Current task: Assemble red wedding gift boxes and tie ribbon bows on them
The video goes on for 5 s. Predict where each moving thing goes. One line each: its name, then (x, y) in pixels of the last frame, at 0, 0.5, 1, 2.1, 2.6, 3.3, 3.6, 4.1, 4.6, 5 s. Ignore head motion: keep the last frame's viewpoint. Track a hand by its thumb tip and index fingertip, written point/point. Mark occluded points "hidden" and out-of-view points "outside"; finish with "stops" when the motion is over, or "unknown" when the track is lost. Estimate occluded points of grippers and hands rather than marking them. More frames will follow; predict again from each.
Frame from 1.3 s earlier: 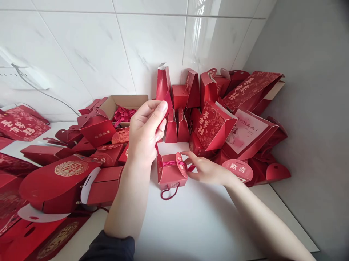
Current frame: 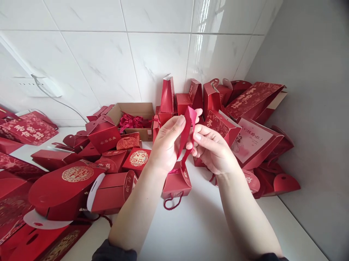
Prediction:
small red gift box with cord handle: (176, 182) (176, 182) (176, 182) (176, 182) (176, 182) (176, 182) (176, 182) (185, 184) stops
red satin ribbon: (187, 134) (185, 145) (194, 146) (198, 141) (196, 142) (186, 142) (192, 138) (203, 153) (201, 153) (191, 156)
left hand: (186, 115)/(197, 119) (197, 124)/(200, 125) (204, 127)/(202, 124) (205, 131)/(207, 123) (204, 129)/(204, 131) (190, 125)/(194, 139) (189, 144)/(191, 157) (183, 166)/(184, 169) (179, 174)/(184, 165) (180, 175)/(185, 167)
right hand: (194, 134)/(193, 139) (200, 131)/(196, 139) (206, 130)/(207, 138) (211, 129)/(216, 133) (209, 139)/(224, 117) (194, 119)/(189, 129) (204, 111)/(201, 122) (229, 116)/(218, 124) (223, 117)/(212, 125) (197, 121)/(194, 131)

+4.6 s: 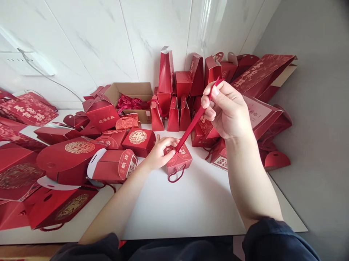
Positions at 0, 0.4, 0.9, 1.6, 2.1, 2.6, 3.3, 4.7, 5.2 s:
red satin ribbon: (193, 125) (181, 126) (189, 130) (166, 150) (178, 146) (180, 147) (182, 159) (184, 153) (185, 153)
left hand: (174, 151)/(179, 143) (175, 151)/(179, 145) (179, 152)/(180, 151) (178, 153)/(177, 155) (179, 152)/(177, 152) (178, 151)/(180, 151) (179, 152)/(178, 151) (180, 149)/(180, 151) (181, 150)/(181, 153)
right hand: (214, 84)/(205, 96) (187, 87)/(186, 101) (204, 89)/(200, 101) (181, 151)/(180, 149) (181, 146)/(184, 147) (189, 138)/(194, 142) (187, 151)/(177, 156) (182, 146)/(184, 148) (183, 146)/(185, 147)

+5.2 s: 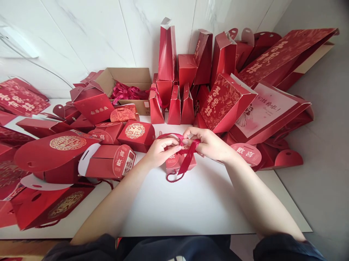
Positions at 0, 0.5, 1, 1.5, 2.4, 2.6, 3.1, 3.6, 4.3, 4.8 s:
red satin ribbon: (186, 151) (183, 151) (184, 146) (148, 156) (176, 149) (180, 147) (178, 151) (179, 152) (181, 157) (182, 155)
left hand: (182, 146)/(182, 149) (181, 149)/(180, 152) (185, 153)/(181, 157) (184, 151)/(183, 154) (181, 144)/(182, 146) (181, 144)/(180, 152) (182, 147)/(182, 158) (181, 146)/(184, 156) (181, 157)/(182, 156) (177, 151)/(179, 151)
right hand: (185, 143)/(186, 144) (203, 116)/(197, 132) (192, 105)/(186, 135) (168, 140)/(142, 131) (196, 141)/(206, 147) (196, 154)/(181, 142) (186, 151)/(183, 151) (190, 154)/(192, 156) (189, 153)/(188, 157) (188, 147)/(182, 151)

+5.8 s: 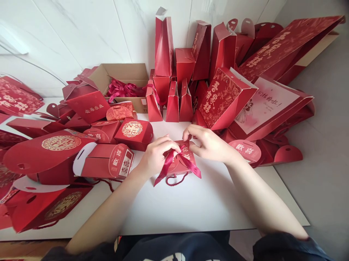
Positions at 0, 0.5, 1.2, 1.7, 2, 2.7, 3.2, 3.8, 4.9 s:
left hand: (176, 151)/(180, 153) (176, 150)/(180, 155) (178, 152)/(179, 154) (178, 152)/(174, 154) (174, 155)/(168, 156) (164, 156)/(159, 157) (166, 155)/(166, 155) (165, 148)/(160, 159) (165, 150)/(163, 161)
right hand: (193, 145)/(186, 144) (194, 143)/(183, 140) (219, 130)/(205, 128) (187, 151)/(194, 154) (187, 152)/(195, 154) (190, 147)/(197, 151) (187, 148)/(195, 152) (187, 147)/(193, 151) (190, 143)/(188, 155)

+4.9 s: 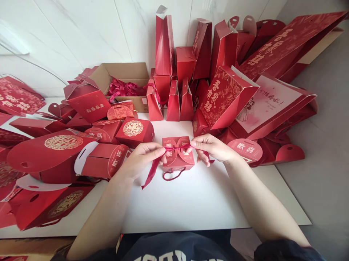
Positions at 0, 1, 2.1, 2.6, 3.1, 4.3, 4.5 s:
left hand: (166, 149)/(164, 160) (159, 151)/(161, 149) (164, 154)/(167, 158) (167, 154)/(169, 155) (164, 150)/(162, 165) (170, 155)/(160, 161) (168, 149)/(164, 167)
right hand: (191, 142)/(189, 154) (191, 146)/(192, 157) (187, 148)/(192, 151) (184, 152)/(180, 151) (187, 150)/(182, 148) (186, 151)/(191, 151) (186, 151)/(190, 151)

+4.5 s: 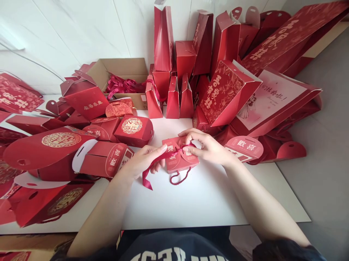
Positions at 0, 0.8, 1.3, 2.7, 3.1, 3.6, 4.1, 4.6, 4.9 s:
small red gift box with cord handle: (181, 154) (180, 154) (175, 150) (178, 151) (175, 151) stops
red satin ribbon: (179, 150) (178, 148) (174, 144) (177, 147) (174, 146) (174, 147) (173, 146) stops
left hand: (167, 147)/(163, 165) (170, 149)/(163, 158) (165, 141)/(157, 152) (172, 149)/(166, 153) (169, 147)/(169, 148) (167, 149)/(164, 154) (166, 148)/(162, 155) (168, 148)/(157, 155) (163, 147)/(152, 156)
right hand: (185, 149)/(189, 149) (186, 146)/(189, 150) (186, 139)/(186, 143) (189, 145)/(187, 147) (181, 143)/(185, 146) (182, 141)/(189, 145) (182, 141)/(191, 144) (174, 143)/(190, 143) (175, 145)/(188, 143)

